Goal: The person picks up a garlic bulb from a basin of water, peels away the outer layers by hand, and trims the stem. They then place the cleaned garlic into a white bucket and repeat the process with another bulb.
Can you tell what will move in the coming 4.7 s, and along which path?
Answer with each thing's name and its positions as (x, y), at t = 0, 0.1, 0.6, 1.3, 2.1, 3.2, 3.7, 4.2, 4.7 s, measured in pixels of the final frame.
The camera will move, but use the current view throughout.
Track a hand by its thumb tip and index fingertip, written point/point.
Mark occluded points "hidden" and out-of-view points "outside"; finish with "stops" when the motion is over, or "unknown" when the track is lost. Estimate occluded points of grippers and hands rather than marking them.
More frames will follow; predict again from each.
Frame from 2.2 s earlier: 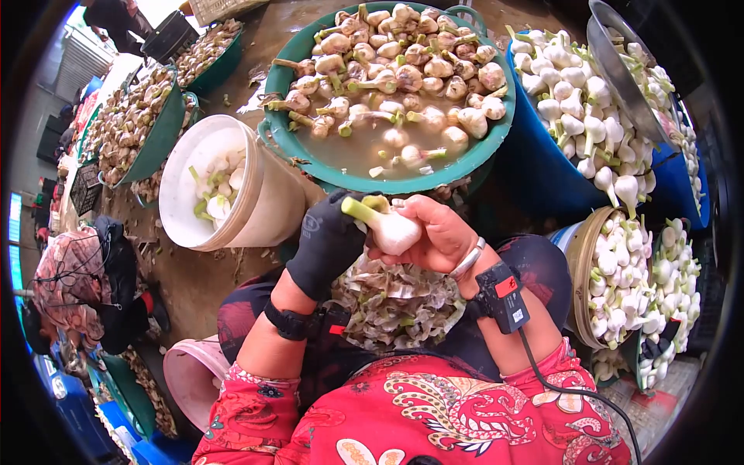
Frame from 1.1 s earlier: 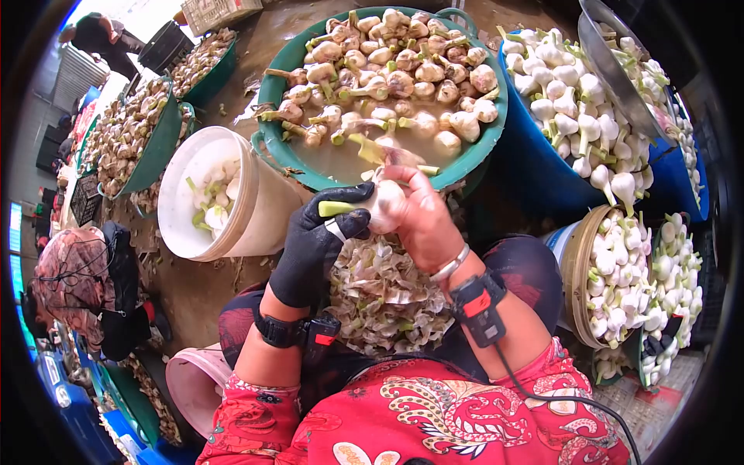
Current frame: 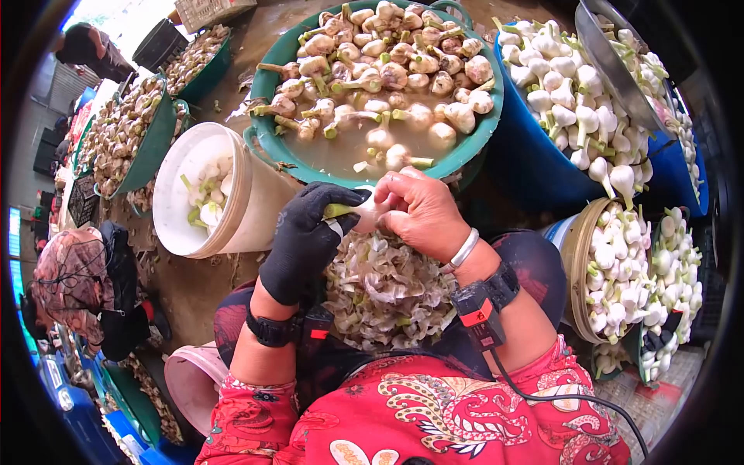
garlic bulb with green stem: (365, 210) (365, 209) (363, 216) (343, 195) hidden hidden hidden hidden hidden
garlic bulb with green stem: (398, 157) (398, 157) (398, 157) (398, 157) hidden (363, 181) (358, 205) (369, 185) (370, 181)
left hand: (353, 220)/(358, 198) (351, 220)/(356, 198) (351, 218)/(352, 197) (304, 190)/(320, 172) (407, 163)/(418, 147) (323, 187)/(340, 177) (341, 201)/(346, 187) (346, 201)/(348, 188) (346, 200)/(351, 199)
right hand: (389, 215)/(381, 203) (389, 213)/(382, 202) (388, 224)/(390, 221) (369, 186)/(372, 205) (411, 251)/(409, 250) (359, 207)/(369, 161) (377, 182)/(359, 183) (368, 203)/(374, 163) (406, 181)/(375, 164)

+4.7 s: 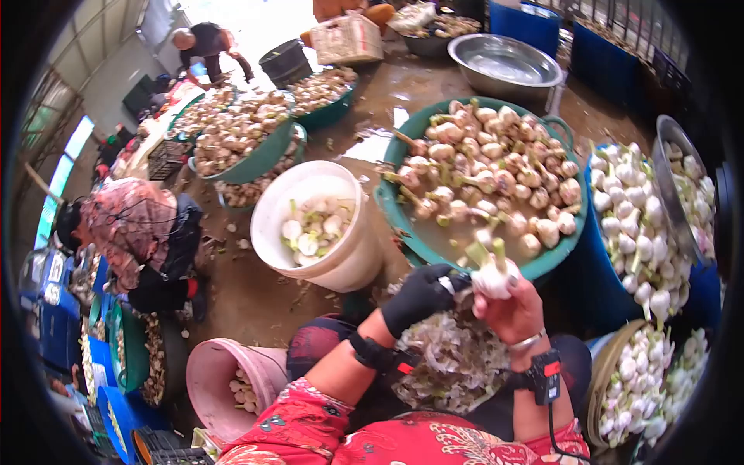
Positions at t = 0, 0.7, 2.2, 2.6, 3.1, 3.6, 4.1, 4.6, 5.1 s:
garlic bulb with green stem: (495, 276) (483, 283) (473, 281) (467, 291) (379, 219) hidden hidden hidden hidden
garlic bulb with green stem: (483, 236) (483, 236) (483, 236) (483, 236) (483, 236) (483, 236) (497, 242) (513, 250) (481, 274)
left hand: (459, 280)/(461, 280) (462, 286)/(468, 267) (456, 280)/(458, 257) (460, 290)/(467, 270) (346, 218)/(361, 205) (341, 219)/(343, 203) (497, 237)/(487, 219) (514, 240)/(512, 237) (465, 262)/(475, 259)
right hand: (514, 281)/(491, 261) (472, 296)/(484, 268) (478, 290)/(480, 265) (478, 301)/(480, 298) (460, 327)/(465, 323) (476, 298)/(482, 300) (494, 315)/(497, 312) (523, 284)/(541, 258) (472, 296)/(488, 257)

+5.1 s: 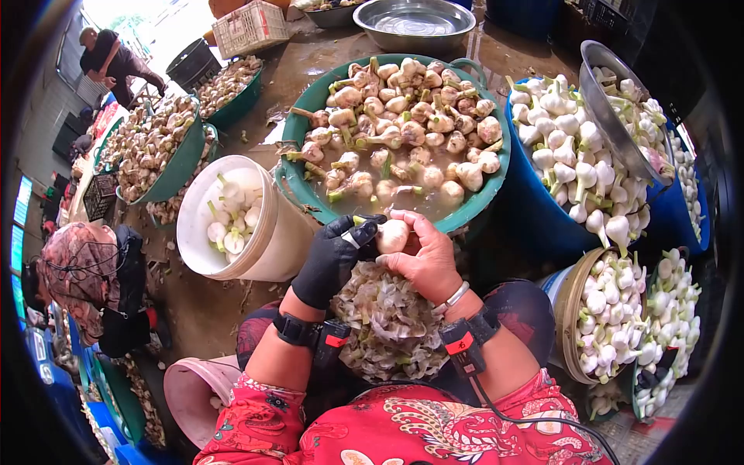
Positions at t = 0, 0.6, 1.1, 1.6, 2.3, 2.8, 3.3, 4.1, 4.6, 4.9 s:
garlic bulb with green stem: (391, 235) (389, 235) (403, 261) (367, 338) (364, 296) (294, 245) (355, 264) hidden hidden hidden
garlic bulb with green stem: hidden hidden hidden hidden hidden hidden hidden (366, 204) (386, 203) (387, 236)
left hand: (366, 226)/(379, 220) (366, 238)/(377, 230) (371, 257)/(383, 244) (373, 304)/(378, 279) (331, 280)/(347, 263) (276, 235)/(289, 225) (335, 246)/(346, 236) (346, 223)/(349, 203) (367, 219)/(367, 206) (368, 238)/(369, 227)
right hand: (382, 260)/(393, 215) (377, 260)/(386, 213) (409, 239)/(388, 260) (371, 312)/(347, 329) (395, 254)/(379, 264) (386, 308)/(384, 312) (371, 308)/(393, 295) (417, 240)/(413, 241) (397, 232)/(405, 186) (389, 252)/(384, 213)

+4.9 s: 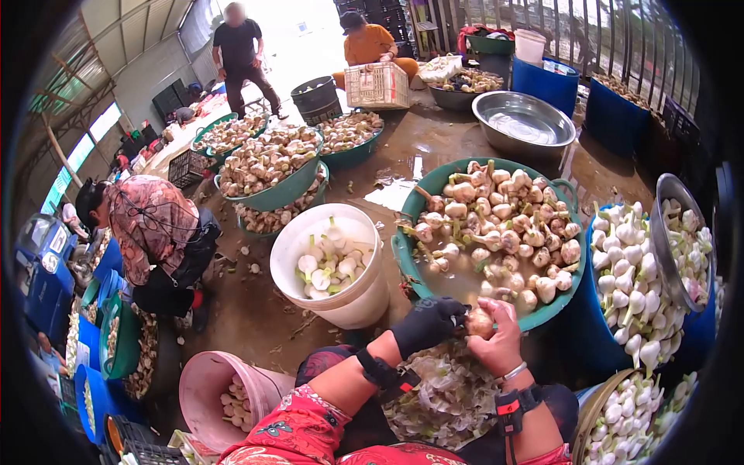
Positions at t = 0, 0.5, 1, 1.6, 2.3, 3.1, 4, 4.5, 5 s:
garlic bulb with green stem: (478, 322) (492, 302) (483, 313) (469, 310) (469, 309) (461, 339) (466, 325) (417, 270) (468, 301)
left hand: (461, 319)/(464, 311) (441, 302)/(438, 304) (466, 301)/(469, 301) (455, 296)/(456, 297) (452, 301)/(459, 302) (450, 323)/(452, 312) (459, 311)/(464, 298) (411, 279)/(418, 258) (445, 290)/(451, 281)
right hand: (476, 335)/(482, 304) (496, 315)/(501, 286) (470, 329)/(489, 297) (467, 324)/(483, 291) (459, 326)/(478, 293) (486, 314)/(448, 329) (477, 307)/(469, 300) (478, 352)/(480, 347) (478, 317)/(482, 328)

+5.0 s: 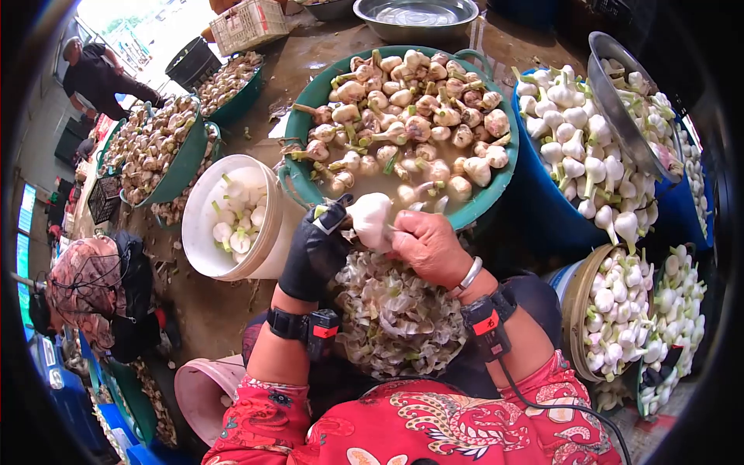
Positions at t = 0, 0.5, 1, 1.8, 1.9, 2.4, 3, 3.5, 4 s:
garlic bulb with green stem: (370, 217) (354, 200) (389, 204) (383, 210) (376, 205) (375, 212) hidden hidden hidden
left hand: (336, 213)/(343, 200) (346, 229)/(339, 192) (359, 206)/(370, 200) (354, 242)/(356, 210) (352, 243)/(349, 208) (351, 243)/(342, 212) (225, 221)/(227, 215) (366, 242)/(362, 210) (399, 205)/(394, 202)
right hand: (389, 235)/(401, 246) (392, 274)/(393, 275) (405, 219)/(413, 218) (438, 199)/(436, 204) (427, 191)/(425, 198) (442, 188)/(439, 195) (389, 300)/(395, 297) (399, 253)/(398, 251) (425, 232)/(419, 215)

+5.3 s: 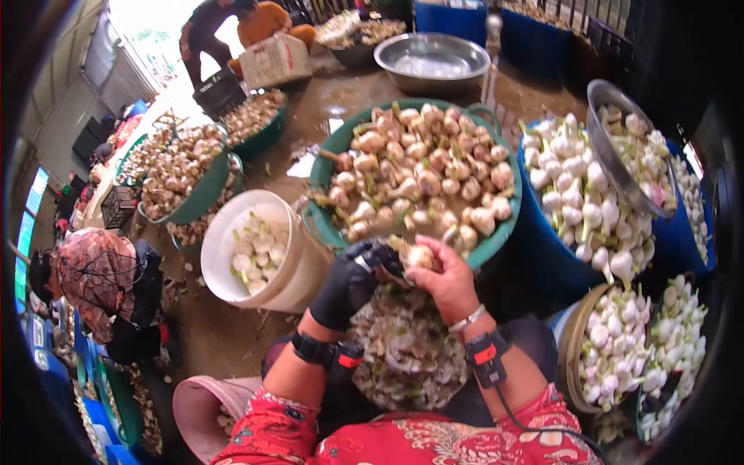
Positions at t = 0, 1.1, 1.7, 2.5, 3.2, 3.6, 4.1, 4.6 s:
garlic bulb with green stem: (418, 258) (400, 313) (407, 284) (365, 257) (354, 244) (366, 247) hidden hidden
left hand: (375, 266)/(392, 254) (391, 296)/(404, 275) (395, 282)/(402, 261) (348, 257)/(357, 251) (339, 250)/(353, 230) (344, 249)/(358, 234) (362, 247)/(361, 241) (442, 245)/(435, 241)
right hand: (411, 273)/(417, 241) (405, 291)/(383, 312) (420, 257)/(401, 269) (384, 305)/(387, 298) (395, 277)/(390, 273) (395, 272)/(401, 261) (480, 231)/(479, 230) (494, 225)/(494, 224)

